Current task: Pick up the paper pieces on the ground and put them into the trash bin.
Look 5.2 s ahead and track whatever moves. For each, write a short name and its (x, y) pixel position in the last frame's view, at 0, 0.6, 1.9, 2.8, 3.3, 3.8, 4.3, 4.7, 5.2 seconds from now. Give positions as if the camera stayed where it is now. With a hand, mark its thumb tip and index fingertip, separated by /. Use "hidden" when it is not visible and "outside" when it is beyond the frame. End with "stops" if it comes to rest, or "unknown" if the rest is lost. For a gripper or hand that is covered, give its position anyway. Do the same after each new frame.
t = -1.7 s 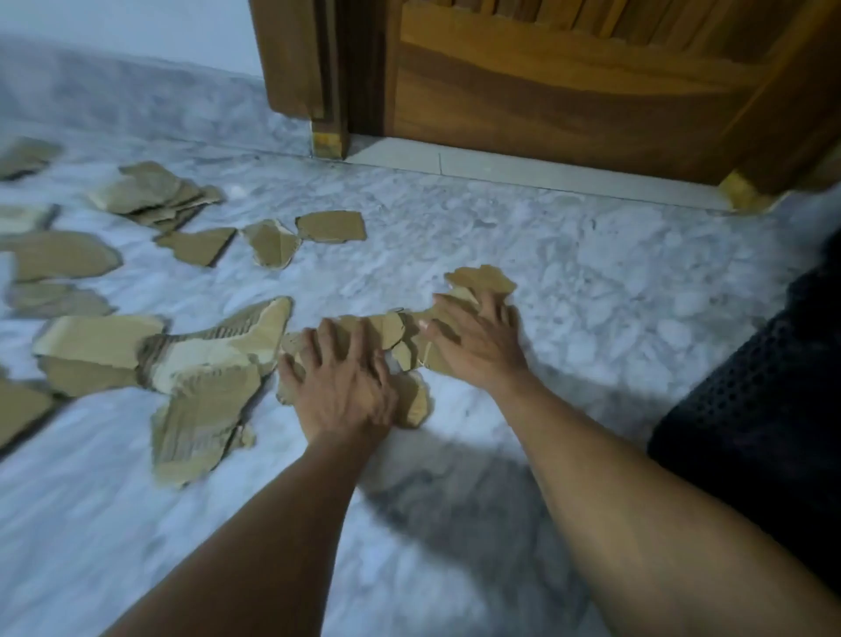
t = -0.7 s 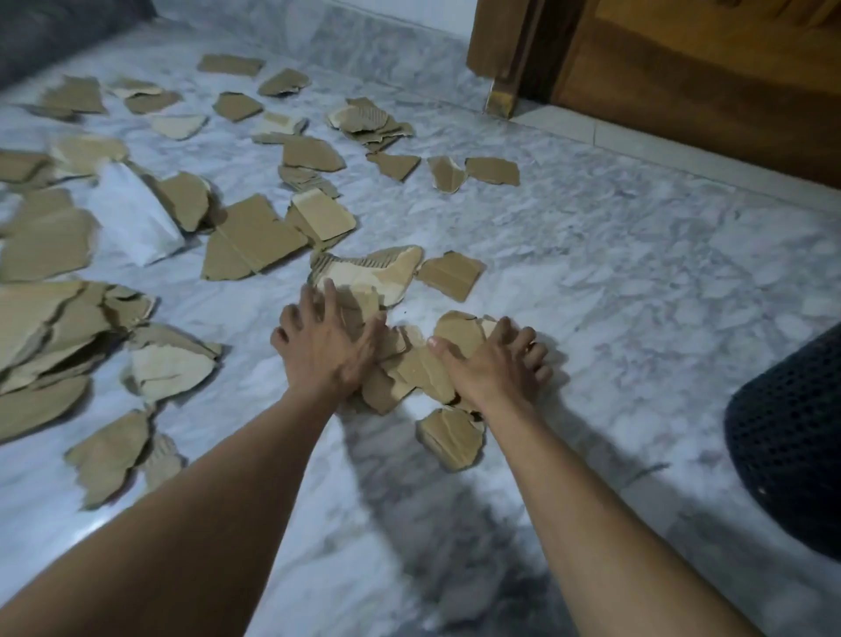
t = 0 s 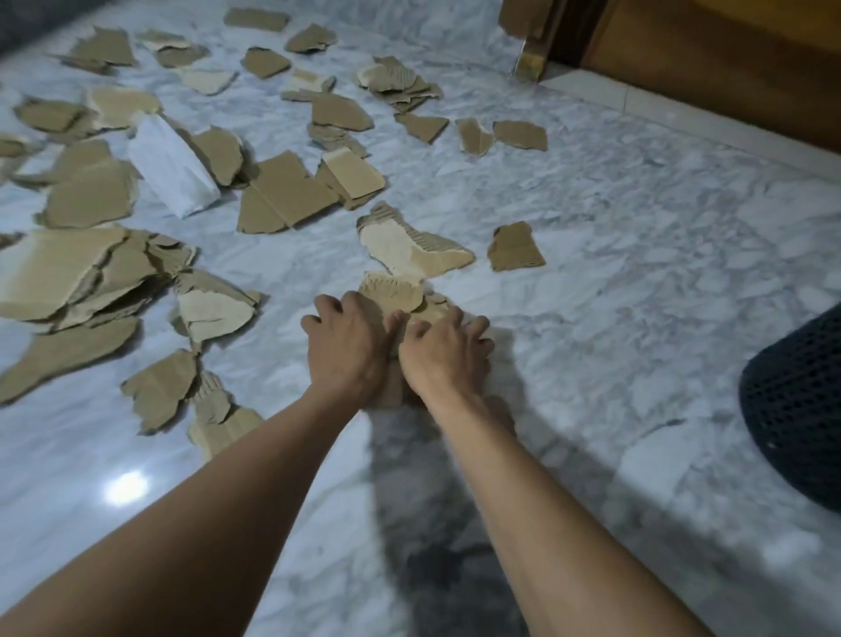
bunch of small cardboard scraps: (401, 322) (398, 348) outside hidden hidden hidden hidden hidden hidden
bunch of cardboard scraps with white paper: (177, 168) (177, 168) (177, 168) (177, 168) (177, 168) (177, 168) (182, 180) (173, 178) (198, 197)
left hand: (396, 307)/(352, 306) (394, 329)/(354, 317) outside (405, 368)/(369, 304) (267, 381)/(144, 319) (190, 311)/(110, 255) (116, 214)/(20, 201) (116, 166)/(80, 188) (155, 180)/(131, 187)
right hand: (425, 323)/(448, 320) (425, 340)/(438, 317) outside (444, 406)/(462, 340) (356, 333)/(390, 281) (290, 234)/(325, 224) (249, 146)/(315, 130) (156, 161)/(203, 146) (186, 216)/(274, 167)

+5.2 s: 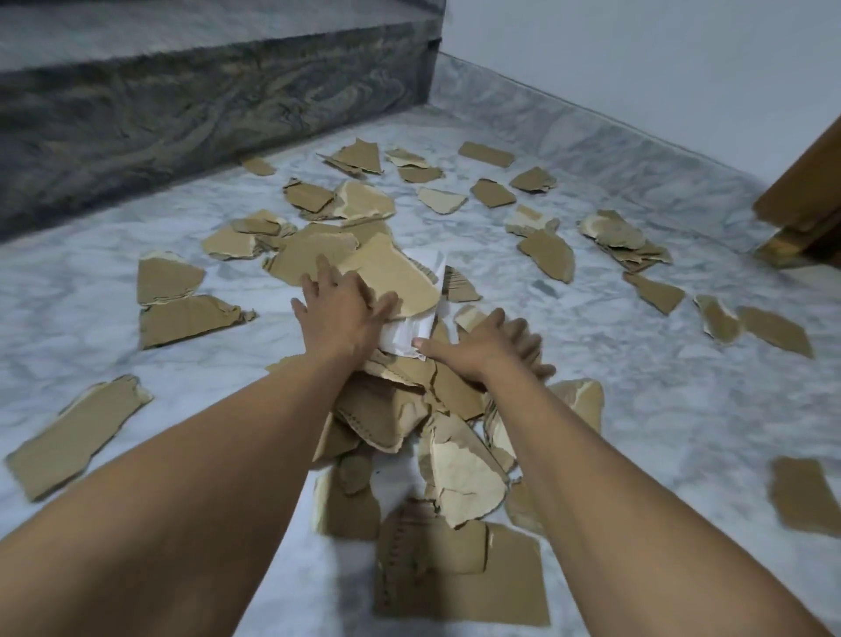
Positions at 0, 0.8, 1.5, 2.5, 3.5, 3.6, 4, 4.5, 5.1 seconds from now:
bunch of cardboard scraps with white paper: (405, 309) (438, 307) outside hidden hidden hidden hidden hidden hidden
bunch of torn cardboard scraps: hidden hidden hidden outside (559, 547) (539, 531) (497, 517) (497, 485) outside
left hand: (394, 297)/(363, 293) (423, 325)/(419, 322) outside outside (567, 605)/(461, 465) (539, 601)/(430, 470) (522, 571)/(415, 473) (505, 529)/(456, 448) outside
right hand: (413, 341)/(504, 306) (448, 341)/(495, 316) outside unknown

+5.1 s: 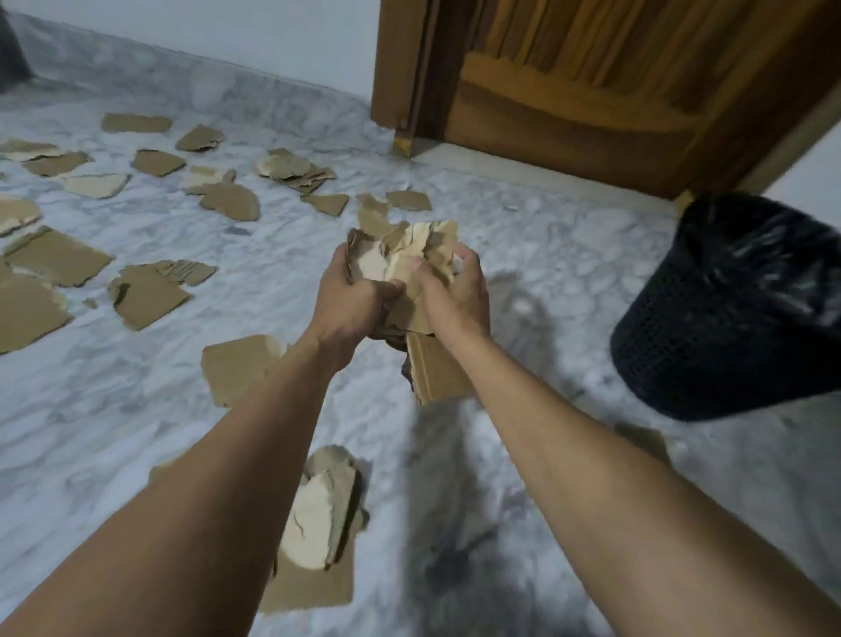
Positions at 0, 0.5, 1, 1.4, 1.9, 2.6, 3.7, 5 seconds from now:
bunch of torn cardboard scraps: (407, 276) outside (805, 307) (805, 307) hidden hidden hidden hidden
bunch of flat cardboard pieces: (644, 443) (644, 443) (644, 443) (644, 443) (505, 431) (294, 351) (328, 446) (390, 423)
small stack of cardboard scraps: (315, 532) (315, 532) (315, 532) (315, 532) (315, 532) (227, 536) (231, 568) (296, 534)
left hand: (397, 288)/(379, 251) outside (812, 227)/(792, 181) (520, 381)/(451, 334) (395, 452)/(325, 404) (233, 517)/(179, 454) (331, 543)/(211, 484) (357, 517)/(278, 501)
right hand: (418, 257)/(448, 245) outside outside (804, 437)/outside (463, 433)/(483, 403) (217, 358)/(267, 313) (310, 478)/(306, 414) (393, 428)/(398, 400)

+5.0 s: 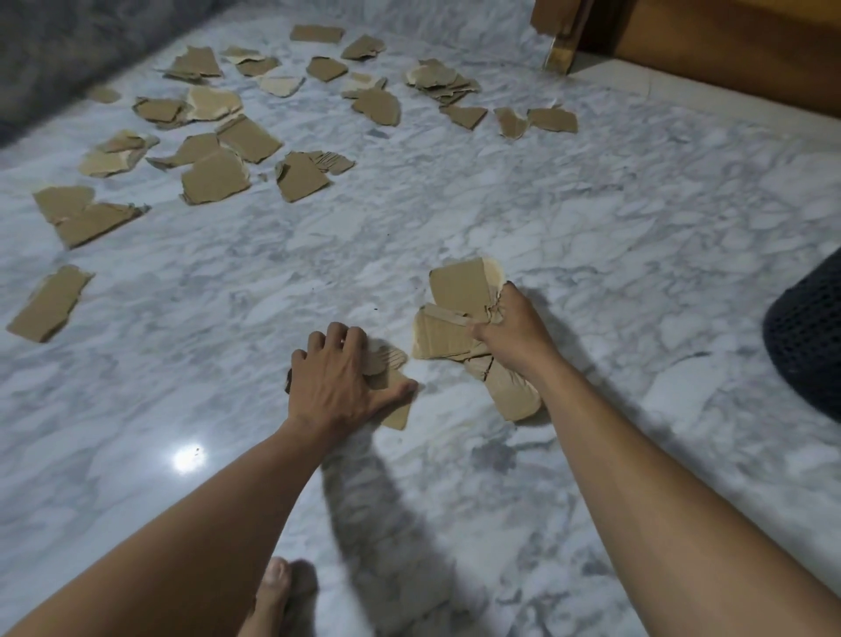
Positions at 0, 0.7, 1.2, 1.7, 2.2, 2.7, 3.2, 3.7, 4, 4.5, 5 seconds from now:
black mesh trash bin: (808, 335) (808, 335) (808, 335) outside (806, 195) (623, 157) (677, 139) stops
bunch of flat cardboard pieces: (470, 328) (655, 230) outside outside hidden hidden hidden hidden hidden hidden hidden
small stack of cardboard scraps: (368, 381) (470, 300) outside outside hidden hidden hidden hidden hidden hidden hidden
bunch of ribbed cardboard scraps: hidden hidden hidden hidden hidden hidden (445, 87) (445, 87) (445, 87) (351, 138) (343, 142)
left hand: (418, 382)/(360, 354) (517, 268)/(463, 275) outside outside (769, 33)/(776, 33) (555, 35)/(561, 36) (403, 9)/(391, 11) (341, 152)/(323, 125) (343, 130)/(310, 106) (326, 110)/(284, 96) (301, 120)/(244, 98)
right hand: (469, 324)/(481, 302) (666, 227)/(715, 157) outside outside outside (805, 89)/(805, 88) outside (476, 78)/(533, 87) (451, 47)/(497, 51) (329, 118)/(339, 90) (357, 69)/(396, 74)

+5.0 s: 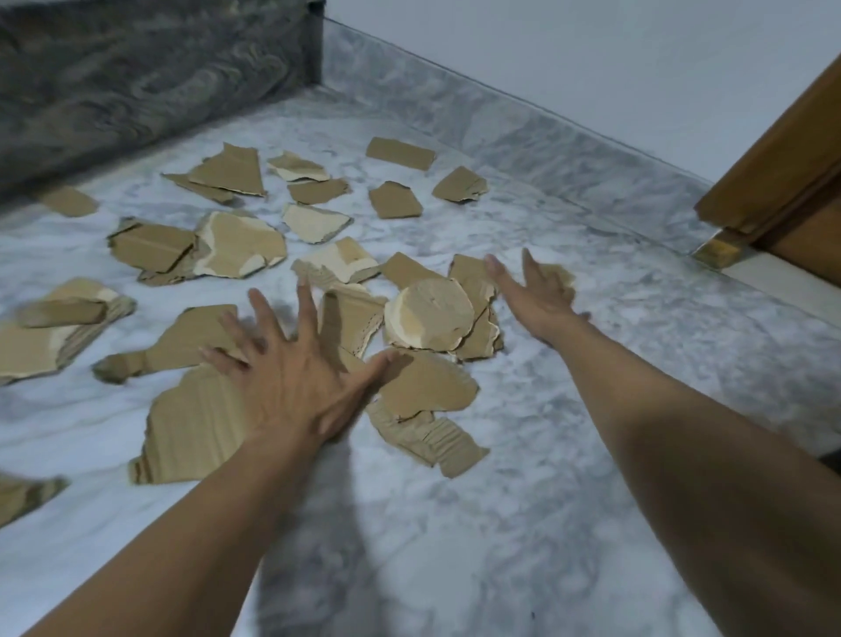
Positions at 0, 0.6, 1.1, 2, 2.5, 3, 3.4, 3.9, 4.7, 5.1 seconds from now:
black mesh trash bin: outside outside outside outside (708, 349) (639, 297) (618, 337) stops
bunch of ribbed cardboard scraps: (420, 318) (410, 371) (811, 219) outside outside outside outside hidden hidden hidden
bunch of brown cardboard scraps: hidden hidden hidden hidden hidden hidden (271, 446) (251, 357) (271, 284) (232, 309)
left hand: (394, 344)/(299, 276) (385, 332)/(360, 314) outside/(824, 23) outside (756, 216)/(797, 183) (656, 93)/(607, 119) (176, 459)/(59, 374) (88, 398)/(29, 351) (240, 243)/(190, 226) (223, 253)/(174, 236)
right hand: (485, 255)/(524, 252) (415, 344)/(421, 346) outside outside outside outside (369, 509)/(464, 430) (193, 405)/(278, 326) (279, 241)/(352, 222) (248, 259)/(298, 253)

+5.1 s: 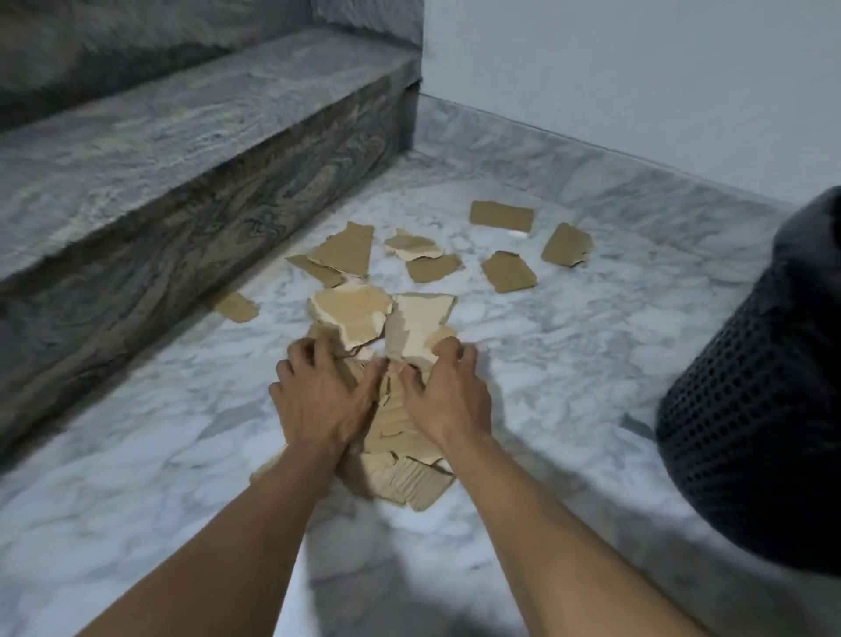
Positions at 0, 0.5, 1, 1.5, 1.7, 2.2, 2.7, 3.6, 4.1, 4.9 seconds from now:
bunch of brown cardboard scraps: (392, 407) (406, 429) outside outside outside hidden hidden hidden hidden hidden
bunch of angular cardboard scraps: (420, 256) (420, 256) (420, 256) (420, 256) (420, 256) (422, 255) (413, 281) (377, 381) (340, 395) (644, 166)
left hand: (381, 356)/(330, 337) (380, 363)/(367, 395) outside (591, 239)/(565, 212) (472, 324)/(405, 259) (417, 276)/(380, 228) (409, 294)/(394, 272) (387, 445)/(364, 378) (328, 428)/(277, 370) (568, 186)/(593, 112)
right hand: (402, 360)/(439, 344) (421, 384)/(435, 423) outside outside (653, 186)/(649, 173) (496, 221)/(538, 200) (419, 290)/(443, 275) (403, 397)/(422, 344) (337, 423)/(385, 370) (705, 106)/(711, 54)

